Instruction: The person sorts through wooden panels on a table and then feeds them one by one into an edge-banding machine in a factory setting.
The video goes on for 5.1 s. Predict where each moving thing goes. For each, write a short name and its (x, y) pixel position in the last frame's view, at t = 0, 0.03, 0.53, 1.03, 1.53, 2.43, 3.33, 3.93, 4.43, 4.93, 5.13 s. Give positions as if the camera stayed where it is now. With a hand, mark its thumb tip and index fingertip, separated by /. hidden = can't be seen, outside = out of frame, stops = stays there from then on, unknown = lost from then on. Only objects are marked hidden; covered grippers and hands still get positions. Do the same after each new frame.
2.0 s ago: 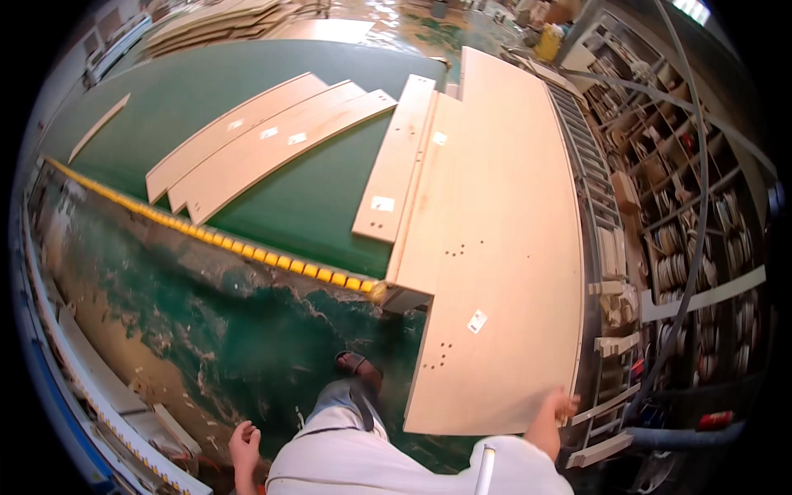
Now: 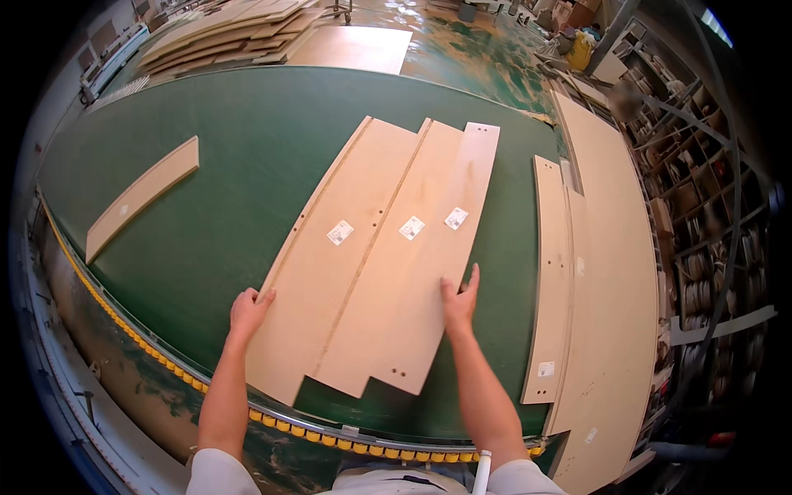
wide grooved wooden panel: (324, 247) (328, 245) (378, 260) (409, 267) (441, 277) (336, 270) (407, 275) (608, 352) (624, 396) stops
narrow wooden panel with end holes: (445, 247) (449, 246) (464, 273) (461, 273) (540, 312) (602, 336) stops
narrow wooden panel with end holes: hidden hidden (427, 325) (485, 291) (557, 309) hidden hidden hidden hidden hidden hidden
light wooden panel with label: (140, 196) (140, 196) (140, 196) (140, 196) (140, 196) (399, 271) (453, 263) hidden hidden hidden hidden
narrow wooden panel with centre holes: (552, 272) (552, 272) (552, 272) (552, 272) (552, 272) (552, 272) (552, 272) (552, 272) (552, 272) (540, 297) (533, 294)
left hand: (273, 294)/(258, 303) (277, 293)/(262, 305) (321, 300)/(313, 311) (355, 309)/(346, 313) (371, 311)/(370, 320) (251, 279)/(244, 278) (341, 294)/(334, 298) (576, 397)/(561, 391) (607, 433)/(593, 435) (508, 349)/(487, 335) (507, 338)/(484, 335)
right hand: (446, 276)/(460, 265) (452, 276)/(462, 268) (457, 315)/(486, 318) (468, 302)/(486, 312) (554, 335)/(547, 342) (374, 337)/(369, 344) (394, 301)/(394, 317) (604, 363)/(598, 361) (623, 411)/(615, 414) (593, 393)/(601, 386) (577, 396)/(587, 389)

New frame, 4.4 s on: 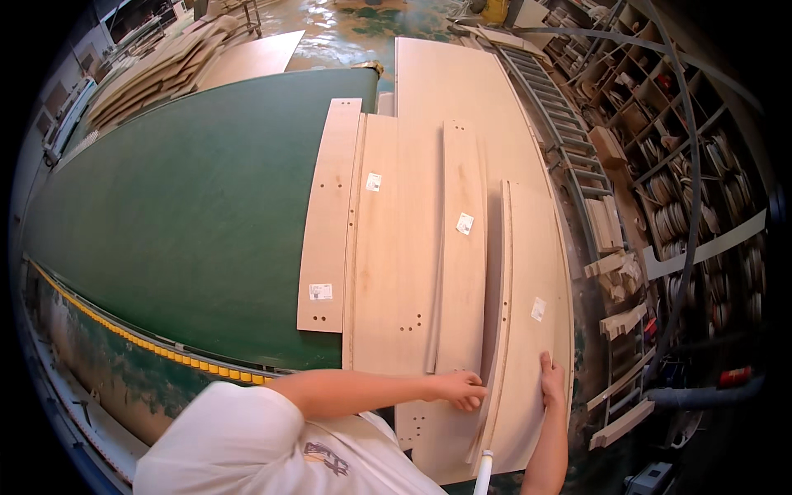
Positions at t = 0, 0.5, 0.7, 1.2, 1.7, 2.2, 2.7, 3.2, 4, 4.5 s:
narrow wooden panel with centre holes: (329, 204) (333, 205) (335, 206) (332, 207) (465, 250) (466, 254) (467, 270) hidden hidden hidden
long grooved wooden panel: (377, 241) (377, 241) (377, 241) (377, 241) (374, 238) (375, 240) (419, 217) (476, 265) (457, 302) (473, 338)
left hand: (485, 383)/(477, 386) (314, 268)/(294, 257) (317, 258)/(302, 259) (311, 253)/(306, 271) (370, 297)/(348, 283) (367, 279)/(352, 288) (395, 280)/(381, 293) (455, 307)/(430, 296) (444, 366)/(436, 344) (460, 288)/(466, 295)
right hand: (541, 351)/(537, 356) (463, 323)/(479, 313) (432, 326)/(448, 317) (374, 304)/(382, 295) (474, 321)/(478, 328) (470, 330)/(491, 320) (463, 331)/(471, 323) (479, 332)/(500, 336) (463, 371)/(478, 354) (473, 436)/(504, 414)

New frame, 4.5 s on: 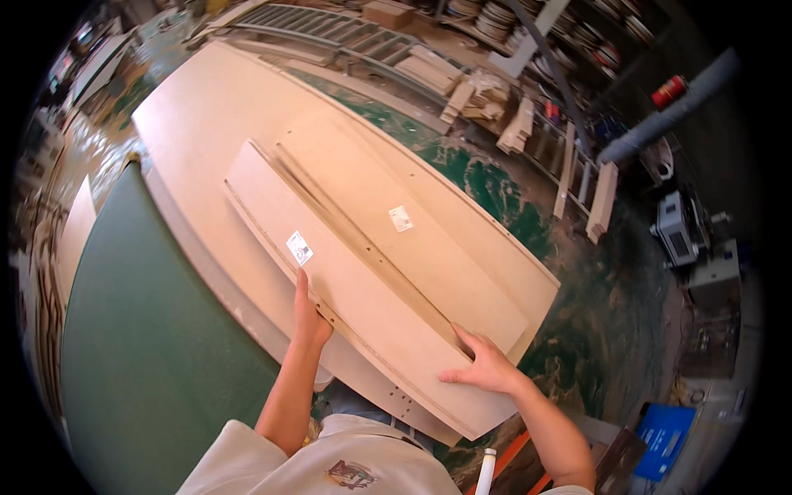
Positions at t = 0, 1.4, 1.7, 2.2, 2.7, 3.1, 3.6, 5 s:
long grooved wooden panel: (353, 297) (536, 464) outside outside outside outside outside hidden
left hand: (300, 270)/(321, 262) (538, 431)/(535, 426) (554, 492)/(552, 490) outside outside outside outside outside
right hand: (444, 376)/(459, 325) outside outside outside outside outside outside (414, 319)/(422, 274)

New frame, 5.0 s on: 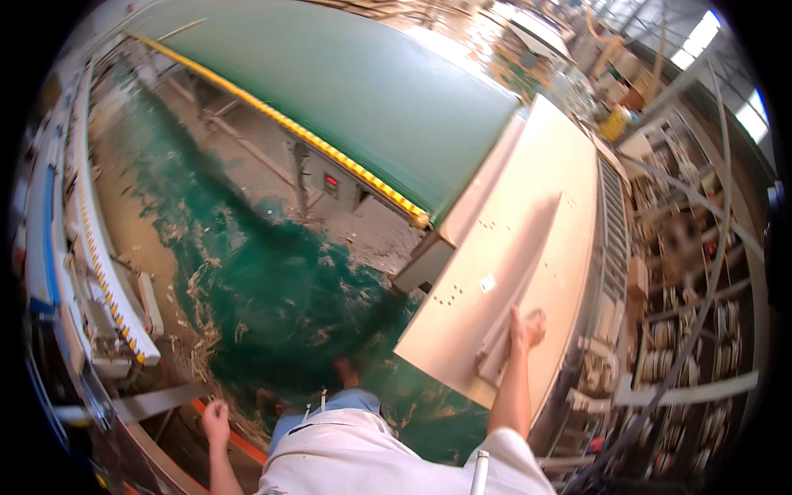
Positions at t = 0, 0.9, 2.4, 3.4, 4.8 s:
narrow wooden panel with centre holes: (526, 291) (168, 463) (132, 433) (100, 386) hidden
left hand: (220, 409)/(219, 405) outside outside (147, 452)/(144, 458) (217, 396)/(219, 404)
right hand: (510, 309)/(538, 308) (159, 416)/(129, 415) (95, 375)/(92, 354) (87, 322)/(88, 314) (505, 301)/(537, 303)

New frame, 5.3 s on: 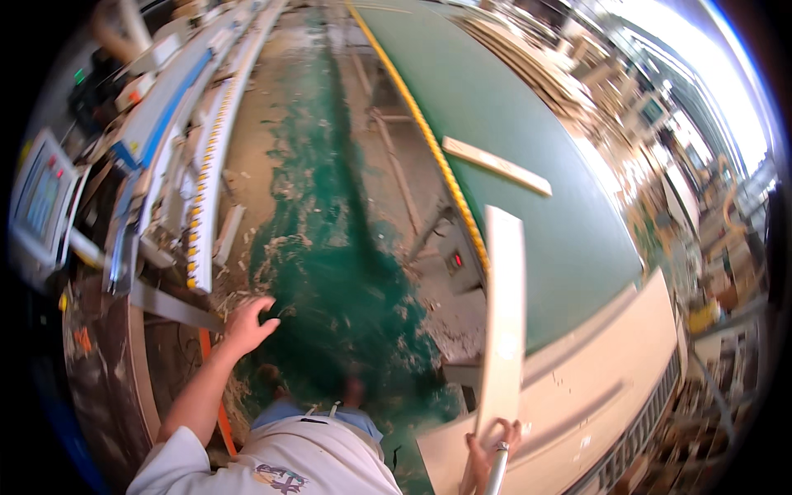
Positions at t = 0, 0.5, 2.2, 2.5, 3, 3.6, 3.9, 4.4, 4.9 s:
narrow wooden panel with end holes: (502, 340) (173, 361) (131, 281) (136, 258) (134, 240) (127, 235) (128, 235) hidden hidden
short wooden strip with many holes: hidden hidden hidden hidden hidden hidden (534, 340) (560, 332) (563, 331)
left hand: (276, 325)/(271, 305) (169, 404)/(151, 364) (144, 371)/(120, 361) (150, 384)/(128, 376) (140, 340)/(129, 332) (135, 285)/(128, 288) (143, 272)/(139, 278) (233, 351)/(233, 354) (275, 317)/(275, 318)
right hand: (471, 439)/(499, 422) (238, 357)/(191, 332) (145, 230)/(156, 214) (151, 208)/(160, 193) (163, 227)/(162, 225) (233, 301)/(238, 298) (389, 330)/(391, 326) (503, 371)/(521, 368) (502, 374)/(519, 376)

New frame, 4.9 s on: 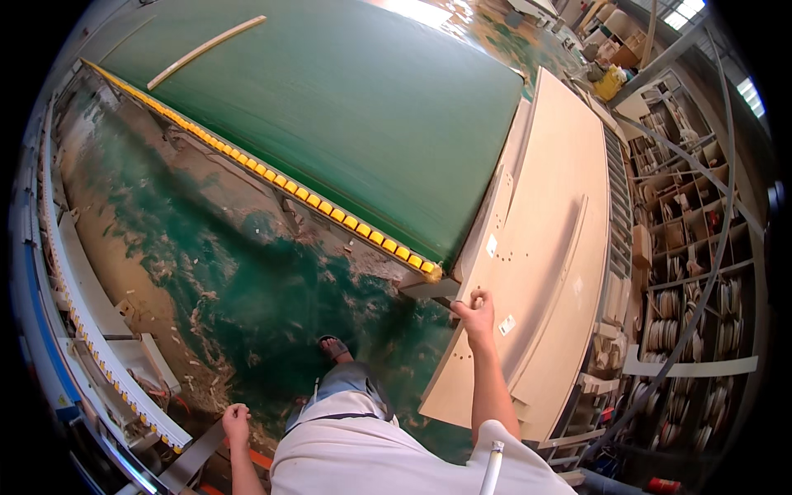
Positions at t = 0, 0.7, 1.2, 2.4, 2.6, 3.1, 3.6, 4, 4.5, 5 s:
short wooden strip with many holes: (490, 241) (372, 237) outside (113, 485) hidden (105, 465) hidden hidden hidden hidden
thin wooden strip with holes: (510, 155) hidden hidden hidden hidden hidden (469, 187) (497, 176) (173, 240) outside
left hand: (242, 406)/(243, 406) (228, 395)/(231, 393) outside/(193, 488) outside (174, 494)/outside (142, 466)/(141, 471) (191, 467)/(192, 469) (253, 444)/(255, 446) (156, 416)/(164, 410) outside
right hand: (457, 303)/(475, 290) (414, 286)/(418, 287) (182, 444)/(184, 438) (120, 438)/(118, 434) (108, 423)/(107, 421) (137, 411)/(138, 406) (428, 226)/(453, 226) (463, 227)/(467, 236) (261, 294)/(257, 273) (152, 449)/(140, 454)

